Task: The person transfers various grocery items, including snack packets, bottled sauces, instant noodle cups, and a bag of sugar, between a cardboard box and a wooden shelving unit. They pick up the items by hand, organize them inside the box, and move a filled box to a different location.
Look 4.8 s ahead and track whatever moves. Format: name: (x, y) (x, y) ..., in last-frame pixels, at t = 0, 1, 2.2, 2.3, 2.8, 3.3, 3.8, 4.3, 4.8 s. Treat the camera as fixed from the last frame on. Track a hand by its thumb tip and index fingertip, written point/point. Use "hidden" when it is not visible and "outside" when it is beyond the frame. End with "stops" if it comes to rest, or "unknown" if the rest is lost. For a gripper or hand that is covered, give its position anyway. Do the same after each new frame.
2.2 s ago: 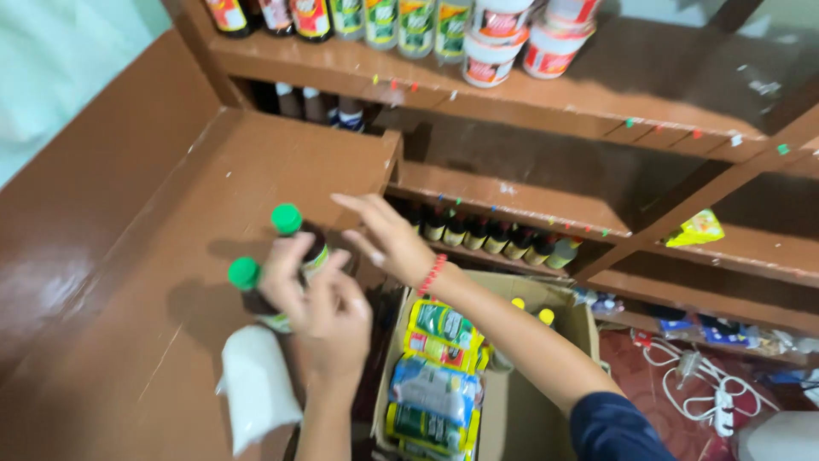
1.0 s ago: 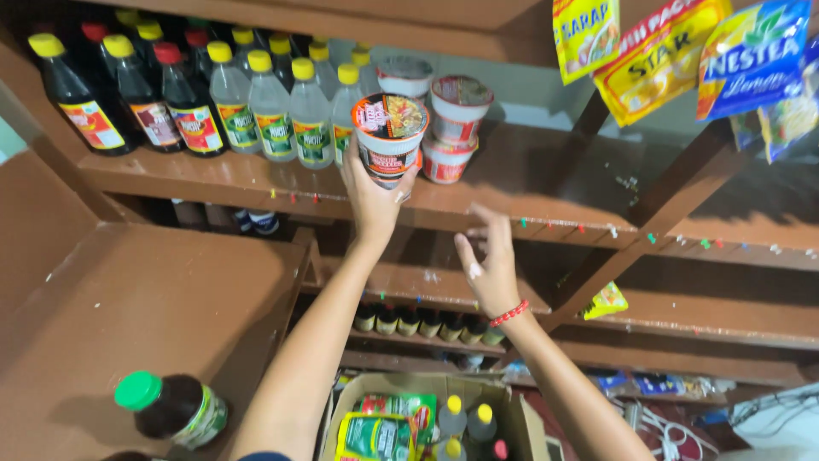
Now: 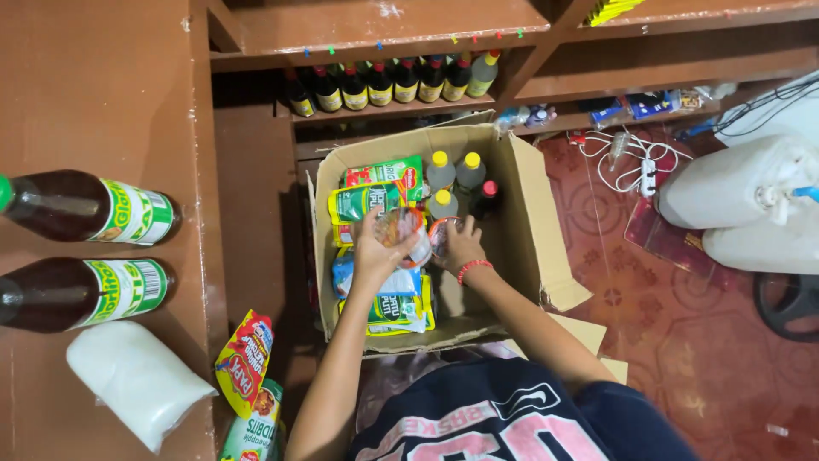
dark-lidded instant noodle cup: (443, 239) (456, 313) stops
dark-lidded instant noodle cup: (403, 236) hidden (450, 267) stops
clear vinegar bottle with yellow cap: (442, 207) (439, 210) outside outside (15, 215) stops
dark soy sauce bottle with red cap: (486, 200) (480, 200) (111, 155) (120, 163) (91, 168) stops
pair of clear vinegar bottles with yellow caps: (456, 172) (456, 172) (456, 172) (456, 172) (456, 172) (452, 192) (456, 194) (320, 116) (63, 88)
left hand: (416, 236)/(380, 206) (455, 246)/(456, 220) outside (0, 122)/outside (8, 149)/outside (373, 230)/(380, 207) (353, 237)/(360, 221) (173, 189)/(111, 130) (143, 189)/(65, 129)
right hand: (435, 263)/(451, 225) (482, 208)/(471, 188) (124, 121)/(86, 92) (109, 139)/(80, 92) (344, 161)/(334, 149) (455, 201)/(439, 173) (452, 193)/(446, 181) (314, 87)/(315, 41) outside

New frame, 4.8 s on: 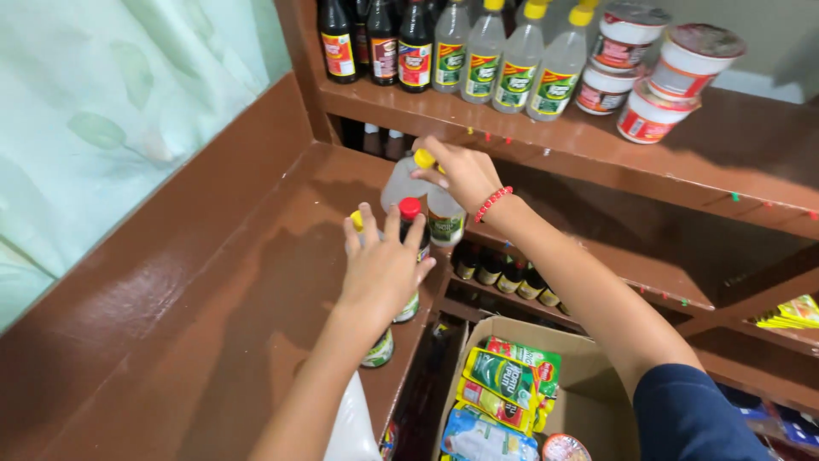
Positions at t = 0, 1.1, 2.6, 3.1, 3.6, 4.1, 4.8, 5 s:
dark-lidded instant noodle cup: (564, 449) (564, 449) (564, 449) (564, 449) (564, 449) outside outside outside
red instant noodle cup: (692, 64) (692, 64) (620, 401) (579, 425) (572, 426) (564, 426) stops
red instant noodle cup: (654, 113) (654, 113) (551, 380) (542, 421) (611, 423) (606, 411) (612, 413) (619, 414)
left hand: (431, 261)/(418, 216) (503, 277)/(507, 246) (558, 405)/(538, 362) (541, 442)/(516, 401) outside/(560, 403) outside outside outside
right hand: (415, 174)/(423, 150) (550, 136)/(566, 117) (597, 420)/(631, 412) (559, 443)/(589, 435) (598, 430)/(602, 424) (590, 417)/(588, 442) (604, 432)/(599, 430) (613, 432)/(605, 437)

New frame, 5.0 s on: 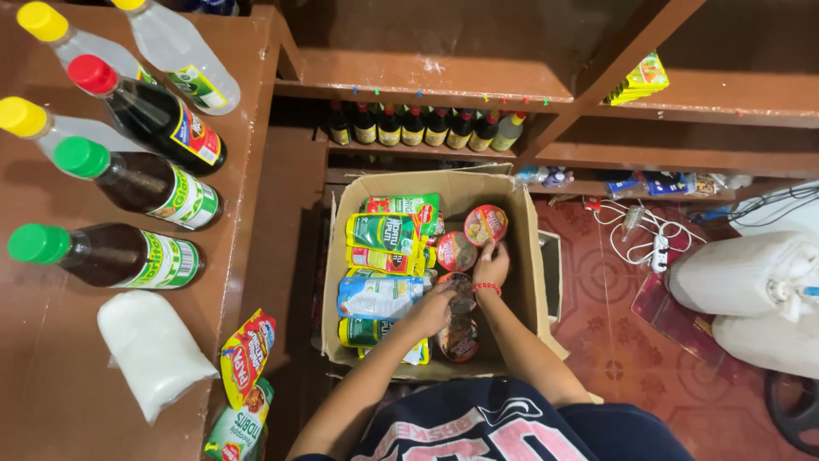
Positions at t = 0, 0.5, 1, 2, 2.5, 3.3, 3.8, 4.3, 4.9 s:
red instant noodle cup: (456, 251) (455, 238) (454, 240) (411, 284) (388, 287) (372, 275) (364, 272) stops
red instant noodle cup: (485, 225) (489, 261) (477, 291) (490, 315) stops
bunch of green sauce pouches: (390, 224) (390, 224) (390, 224) (390, 224) (385, 228) (461, 233) (496, 220) stops
light blue pouch: (380, 295) (380, 295) (380, 295) (380, 295) (380, 295) (380, 295) (389, 299) (448, 233) (457, 245)
left hand: (446, 309)/(454, 291) (453, 275)/(456, 248) (468, 261)/(463, 217) (423, 317)/(416, 261) (400, 311)/(381, 260) (392, 299)/(370, 249) (381, 293)/(356, 246) (380, 292)/(358, 244) (384, 290)/(361, 241)
right hand: (492, 238)/(488, 244) (505, 270)/(498, 284) (487, 307)/(493, 312) (442, 250)/(443, 231) (419, 231)/(415, 228) (492, 241)/(484, 227) (405, 296)/(421, 279) (501, 215)/(499, 203) (413, 350)/(388, 303)

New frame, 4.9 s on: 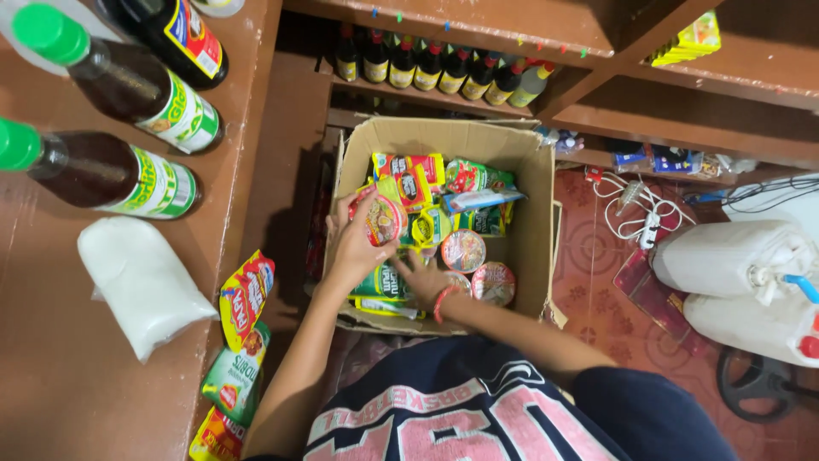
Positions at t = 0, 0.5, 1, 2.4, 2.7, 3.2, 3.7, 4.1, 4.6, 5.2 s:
red instant noodle cup: (379, 220) (360, 201) (392, 219) (391, 246) (471, 250) (495, 240) (503, 250) (520, 256) stops
green and yellow vinegar pouch: (384, 282) (444, 222) (471, 178) stops
left hand: (393, 246)/(375, 190) (378, 220)/(340, 172) (404, 242)/(379, 192) (407, 263)/(390, 218) (470, 278)/(464, 220) (451, 280)/(461, 257) (446, 303)/(471, 274) (442, 147)/(448, 133) outside outside
right hand: (409, 309)/(389, 258) (481, 223)/(460, 204) (422, 244)/(419, 215) (470, 230)/(477, 220) (475, 248)/(469, 226) (489, 238)/(482, 218) (492, 244)/(490, 226) (504, 57)/(517, 17) outside outside

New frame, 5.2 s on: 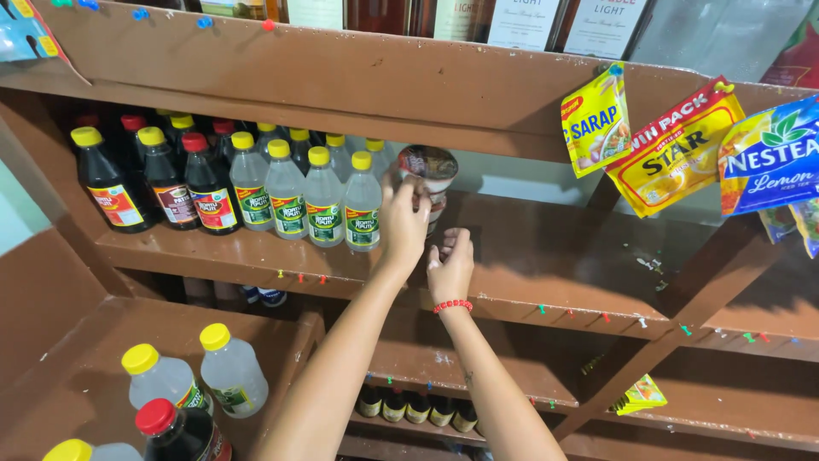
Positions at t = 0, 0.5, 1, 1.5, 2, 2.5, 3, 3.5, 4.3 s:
dark-lidded instant noodle cup: (427, 173) (421, 173) (379, 286) (387, 412) outside outside outside outside outside
dark-lidded instant noodle cup: (434, 207) (434, 207) (431, 224) (480, 337) outside outside outside stops
left hand: (424, 193)/(418, 182) (431, 197)/(411, 167) (408, 316)/(365, 304) (403, 439)/(369, 415) outside outside outside outside outside
right hand: (434, 246)/(448, 234) (426, 249)/(443, 230) (409, 249)/(440, 215) (461, 349)/(509, 320) outside outside outside outside outside

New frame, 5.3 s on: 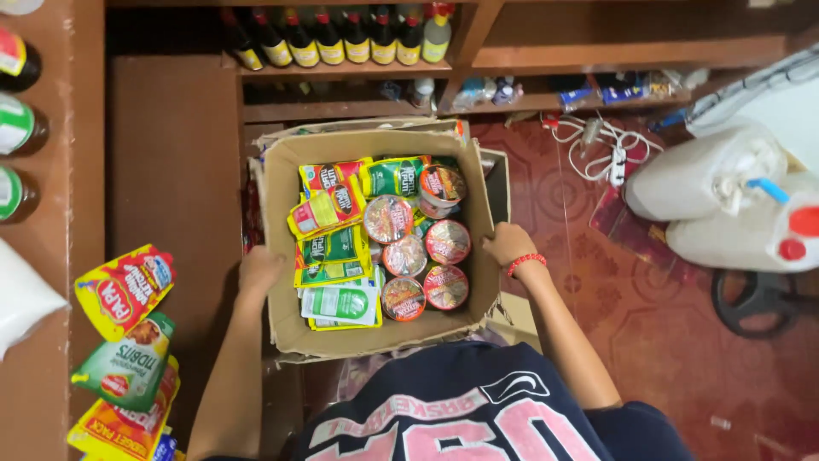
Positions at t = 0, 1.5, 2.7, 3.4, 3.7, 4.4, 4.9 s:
open cardboard box: (377, 237) (412, 224) (415, 222) (408, 214) (412, 217) (396, 327) (395, 371)
left hand: (283, 259)/(275, 260) (382, 325)/(361, 328) (290, 293)/(289, 284) (312, 219)/(302, 210) (320, 228)/(305, 225) (317, 378)/(305, 383) (326, 433)/(317, 439)
right hand: (483, 241)/(499, 243) (445, 155)/(450, 139) (507, 255)/(530, 228) (498, 277)/(511, 267) (501, 279)/(509, 267) (504, 347)/(499, 326) (499, 377)/(493, 361)

